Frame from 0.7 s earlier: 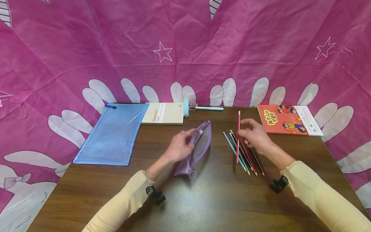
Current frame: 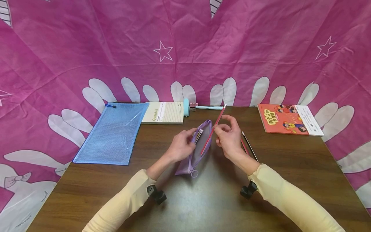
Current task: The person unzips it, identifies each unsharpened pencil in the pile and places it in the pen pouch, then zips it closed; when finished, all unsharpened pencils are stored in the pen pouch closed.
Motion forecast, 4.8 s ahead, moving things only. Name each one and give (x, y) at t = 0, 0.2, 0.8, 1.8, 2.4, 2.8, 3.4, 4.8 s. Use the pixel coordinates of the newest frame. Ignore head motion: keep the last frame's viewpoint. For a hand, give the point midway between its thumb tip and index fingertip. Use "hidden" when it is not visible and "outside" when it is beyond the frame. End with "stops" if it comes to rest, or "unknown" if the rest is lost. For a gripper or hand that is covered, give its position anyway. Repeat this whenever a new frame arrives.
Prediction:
purple mesh pen pouch: (196, 150) (195, 150) (194, 150) (195, 149) (190, 148) (189, 147) (185, 142) (189, 143)
red unsharpened pencil: (213, 131) (209, 134) (201, 140) (195, 146) hidden hidden hidden hidden
left hand: (193, 136) (193, 136) (193, 135) (193, 136) (187, 138) (184, 138) (160, 136) (158, 149)
right hand: (216, 122) (211, 126) (202, 136) (216, 128) (212, 136) (208, 140) (209, 136) (152, 149)

